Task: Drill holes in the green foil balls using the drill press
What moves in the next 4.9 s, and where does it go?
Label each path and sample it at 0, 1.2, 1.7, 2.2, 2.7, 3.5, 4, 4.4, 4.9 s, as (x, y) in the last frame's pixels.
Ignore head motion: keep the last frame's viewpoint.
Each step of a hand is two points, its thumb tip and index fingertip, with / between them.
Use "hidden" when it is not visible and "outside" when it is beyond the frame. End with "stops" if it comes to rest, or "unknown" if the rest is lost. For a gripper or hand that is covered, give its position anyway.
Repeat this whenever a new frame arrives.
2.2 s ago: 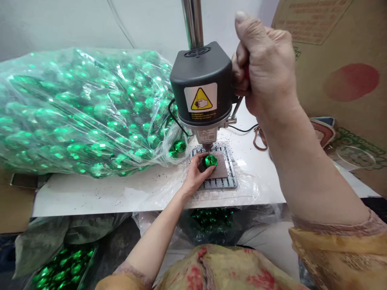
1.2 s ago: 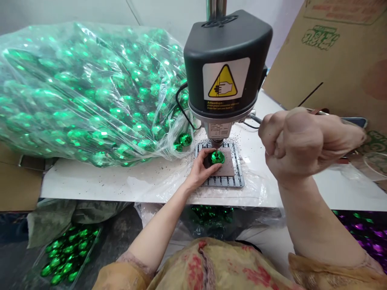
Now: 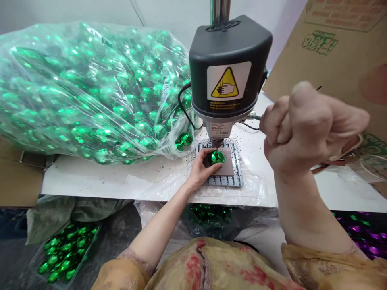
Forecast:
drill press feed lever: (256, 118) (261, 115) (266, 115) (266, 115) (266, 114) (260, 121) (259, 124) (265, 118) (266, 113)
green foil ball: (186, 140) (186, 136) (205, 149) (215, 154) (221, 158) (221, 158) (221, 158) (221, 158) (227, 218)
left hand: (223, 162)/(215, 150) (191, 144)/(195, 140) (199, 145)/(199, 139) (216, 160)/(209, 147) (224, 164)/(216, 150) (224, 164)/(216, 149) (223, 164)/(216, 150) (225, 163)/(216, 149) (228, 236)/(233, 221)
right hand: (290, 96)/(283, 142) (298, 73)/(284, 129) (303, 78)/(290, 133) (303, 79)/(290, 132) (298, 82)/(288, 131) (269, 135)/(279, 161) (260, 146)/(271, 162) (281, 108)/(278, 146) (304, 52)/(294, 117)

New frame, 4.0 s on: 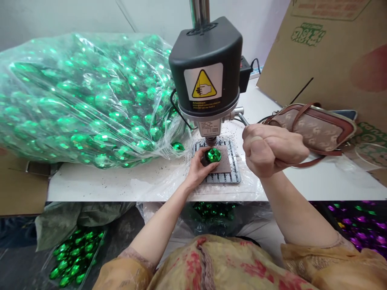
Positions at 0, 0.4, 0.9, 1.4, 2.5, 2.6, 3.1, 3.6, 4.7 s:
drill press feed lever: (244, 120) (245, 114) (243, 110) (245, 111) (246, 111) (247, 111) (249, 109) (247, 109) (244, 118)
green foil ball: (213, 155) (215, 157) (222, 214) hidden hidden hidden hidden hidden hidden
green foil ball: (178, 147) (178, 147) (178, 147) (173, 144) (204, 149) (205, 150) (212, 151) (215, 155) (214, 155)
left hand: (219, 162)/(212, 148) (221, 161)/(212, 148) (227, 231)/(231, 217) (174, 148)/(180, 145) (200, 146)/(197, 141) (204, 149)/(199, 142) (214, 157)/(207, 145) (220, 162)/(211, 148) (219, 162)/(211, 148)
right hand: (245, 141)/(258, 156) (255, 104)/(261, 140) (266, 52)/(270, 112) (269, 52)/(272, 114) (271, 69)/(272, 115) (271, 67)/(272, 117) (277, 62)/(272, 118) (269, 69)/(272, 123) (246, 142)/(259, 158)

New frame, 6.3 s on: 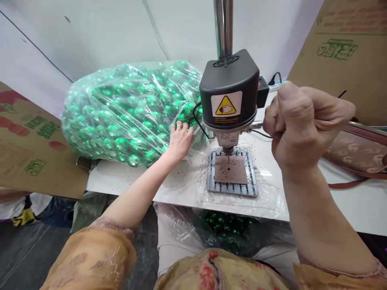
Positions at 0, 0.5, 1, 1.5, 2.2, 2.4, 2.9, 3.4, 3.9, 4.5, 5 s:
drill press feed lever: (260, 125) (260, 125) (260, 125) (262, 125) (263, 125) (264, 125) (265, 126) (263, 126) (261, 129) (260, 133) (260, 127)
green foil ball: hidden hidden hidden (212, 163) (219, 161) (222, 161) (229, 165) (230, 165) (230, 164) (230, 165) (235, 209)
left hand: (191, 135)/(193, 132) (180, 127)/(187, 129) (193, 135)/(187, 124) (209, 170)/(209, 158) (222, 165)/(218, 152) (226, 165)/(221, 154) (235, 171)/(228, 156) (236, 173)/(228, 158) (236, 173)/(228, 157) (236, 172)/(228, 158) (245, 222)/(237, 198)
right hand: (282, 88)/(278, 130) (283, 89)/(280, 132) (283, 91)/(281, 132) (280, 94)/(282, 135) (284, 93)/(287, 136) (283, 95)/(284, 137) (285, 96)/(284, 137) (279, 117)/(282, 152) (276, 136)/(280, 161) (261, 157)/(279, 173) (284, 84)/(286, 126)

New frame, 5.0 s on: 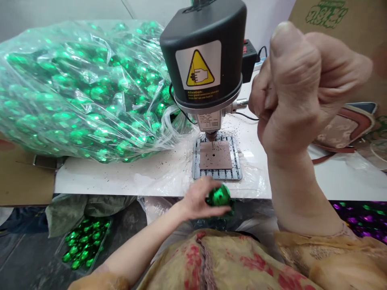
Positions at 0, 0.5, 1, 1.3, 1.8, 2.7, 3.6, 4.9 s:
green foil ball: hidden hidden hidden hidden hidden (204, 146) (213, 149) (215, 152)
left hand: (229, 208)/(222, 185) (195, 152)/(204, 147) (177, 113)/(183, 108) (171, 111)/(173, 105) unknown

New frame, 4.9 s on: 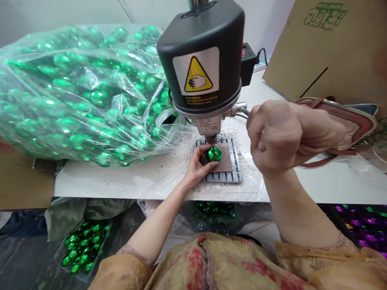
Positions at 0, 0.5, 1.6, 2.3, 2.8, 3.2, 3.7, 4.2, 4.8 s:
green foil ball: (215, 154) (215, 154) (224, 213) hidden hidden hidden hidden hidden hidden
green foil ball: hidden hidden hidden hidden hidden (179, 127) (198, 152) (206, 148) (214, 151)
left hand: (219, 162)/(211, 148) (219, 162)/(211, 149) (225, 229)/(233, 223) (172, 118)/(178, 113) (177, 119)/(178, 112) (182, 131)/(178, 120) (195, 146)/(191, 142) (208, 149)/(201, 142) (216, 156)/(209, 144)
right hand: (270, 114)/(274, 144) (259, 130)/(270, 156) unknown

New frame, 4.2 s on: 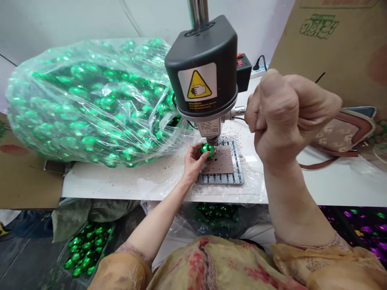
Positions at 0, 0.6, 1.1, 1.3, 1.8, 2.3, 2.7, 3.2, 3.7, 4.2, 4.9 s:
green foil ball: (208, 150) (215, 153) (215, 154) (216, 156) (217, 155) (217, 156) (217, 155) (212, 163) hidden hidden hidden
left hand: (210, 151)/(203, 144) (218, 158)/(210, 147) (219, 160)/(211, 150) (221, 162)/(212, 150) (221, 162)/(212, 151) (221, 163)/(212, 151) (221, 162)/(212, 151) (218, 169)/(207, 160) (227, 235)/(228, 214) (177, 128)/(186, 123) (183, 129)/(184, 118)
right hand: (265, 76)/(270, 126) (263, 78)/(268, 128) (261, 78)/(268, 129) (262, 62)/(266, 123) (264, 100)/(270, 140) (254, 127)/(262, 151) (249, 135)/(263, 157) unknown

